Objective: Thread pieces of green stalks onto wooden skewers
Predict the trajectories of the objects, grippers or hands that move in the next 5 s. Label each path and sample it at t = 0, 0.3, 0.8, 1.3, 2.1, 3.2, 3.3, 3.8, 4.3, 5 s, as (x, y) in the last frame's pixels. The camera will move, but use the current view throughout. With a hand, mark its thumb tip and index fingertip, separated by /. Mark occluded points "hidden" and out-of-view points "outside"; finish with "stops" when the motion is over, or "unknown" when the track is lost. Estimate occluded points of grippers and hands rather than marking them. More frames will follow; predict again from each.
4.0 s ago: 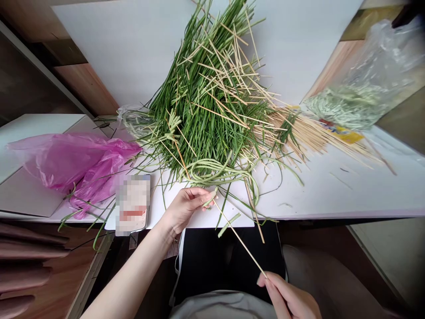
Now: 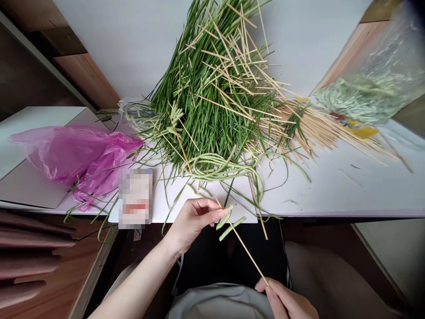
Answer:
wooden skewer: hidden hidden (240, 224) (242, 222) (242, 223) (242, 224) (242, 224) (242, 227) (243, 222) (220, 160)
short green stalk piece: hidden hidden (232, 208) (234, 207) (233, 210) (233, 211) (234, 211) (234, 214) (234, 207) (207, 146)
short green stalk piece: (224, 218) (225, 215) (226, 199) (230, 199) (227, 203) (227, 204) (227, 204) (228, 207) (230, 199) (198, 141)
short green stalk piece: hidden hidden hidden hidden (193, 183) (218, 186) (218, 186) (223, 193) (225, 188) (189, 134)
left hand: (231, 213)/(224, 216) (232, 212)/(225, 211) (198, 181)/(204, 180) (196, 182)/(201, 180) (200, 183)/(203, 178) (224, 186)/(223, 182) (225, 186)/(222, 184) (228, 192)/(225, 191) (231, 186)/(227, 188) (162, 168)/(169, 167)

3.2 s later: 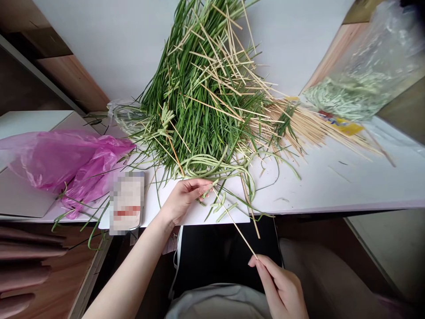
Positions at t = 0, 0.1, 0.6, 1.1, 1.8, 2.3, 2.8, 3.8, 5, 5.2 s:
wooden skewer: (235, 224) (235, 224) (235, 227) (236, 222) (210, 161) hidden hidden hidden hidden hidden
short green stalk piece: (226, 212) (227, 212) (227, 215) (227, 208) (197, 148) hidden hidden hidden hidden hidden
short green stalk piece: (220, 205) (220, 205) (221, 208) (223, 200) (188, 144) hidden hidden hidden hidden hidden
short green stalk piece: (209, 188) (209, 188) (214, 195) (217, 190) (178, 137) hidden hidden hidden hidden hidden
long green stalk: hidden hidden hidden hidden hidden hidden hidden (190, 167) (194, 101) (215, 94)
left hand: (214, 188)/(214, 184) (215, 188)/(214, 186) (218, 193)/(216, 193) (221, 188)/(218, 189) (151, 172)/(159, 170) (155, 190)/(161, 184) (187, 201)/(194, 202) (126, 190)/(135, 186) (200, 1)/(186, 27) outside
right hand: (259, 263)/(251, 270) (260, 264)/(252, 272) (259, 266)/(251, 276) (255, 259)/(247, 267) (232, 183)/(227, 193) (193, 146)/(187, 140) (223, 193)/(216, 202) (208, 164)/(205, 169) (255, 115)/(244, 106) unknown

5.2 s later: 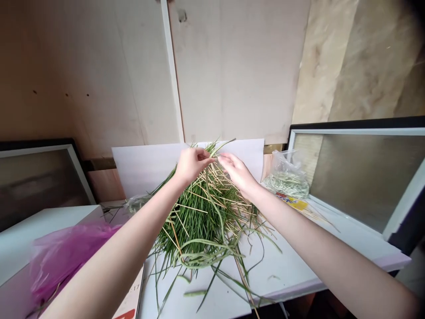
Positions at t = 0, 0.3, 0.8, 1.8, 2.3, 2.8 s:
long green stalk: (214, 202) (228, 203) (225, 230) (245, 242) (241, 252) (238, 260)
left hand: (217, 161)/(211, 164) (226, 172)/(228, 175) (217, 197)/(210, 198) (223, 257)/(218, 274) unknown
right hand: (219, 157)/(217, 156) (221, 141)/(215, 149) (215, 201)/(218, 207) (223, 259)/(229, 275) unknown

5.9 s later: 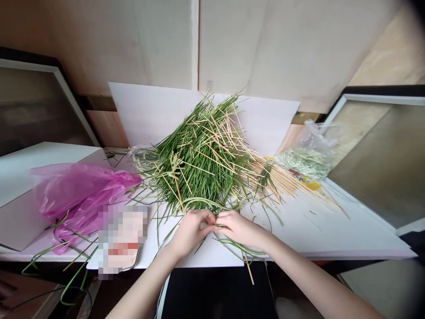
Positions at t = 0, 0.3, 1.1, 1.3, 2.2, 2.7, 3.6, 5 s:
long green stalk: (239, 245) (246, 246) (245, 254) (248, 275) (250, 255) (260, 252) (254, 278) (252, 261)
left hand: (221, 226)/(217, 226) (218, 216)/(216, 217) (234, 226)/(223, 243) (238, 261)/(233, 283) (226, 220)/(218, 222) (229, 217)/(220, 223) (213, 249)/(202, 267) (219, 230)/(214, 224)
right hand: (213, 228)/(214, 235) (228, 216)/(229, 229) (231, 223)/(237, 239) (232, 262)/(242, 270) (220, 212)/(209, 202) (222, 209)/(234, 220) (241, 247)/(243, 257) (222, 222)/(229, 236)

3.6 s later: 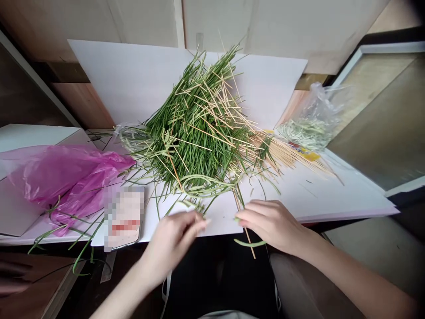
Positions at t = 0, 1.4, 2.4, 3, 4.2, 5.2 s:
long green stalk: (252, 244) (250, 229) (274, 217) (249, 195) (241, 193) (266, 206)
left hand: (211, 222)/(202, 238) (217, 204)/(212, 199) (212, 239)/(200, 270) (228, 206)/(222, 194) (223, 191)/(219, 209) unknown
right hand: (239, 218)/(241, 227) (220, 196)/(227, 209) (259, 240)/(258, 240) (221, 202)/(217, 196) (219, 197)/(229, 209) (230, 231)/(235, 233)

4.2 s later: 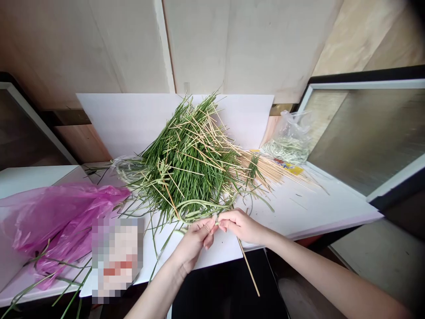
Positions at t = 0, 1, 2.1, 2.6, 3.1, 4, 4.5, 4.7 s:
long green stalk: (236, 215) (261, 226) (230, 226) (232, 237) (264, 215) (217, 230) stops
right hand: (216, 222)/(227, 233) (231, 257)/(237, 259) (212, 220)/(226, 228) (221, 240)/(240, 252) (254, 248)/(253, 257) (211, 226)/(218, 238) (218, 226)/(226, 241) (219, 227)/(226, 243)

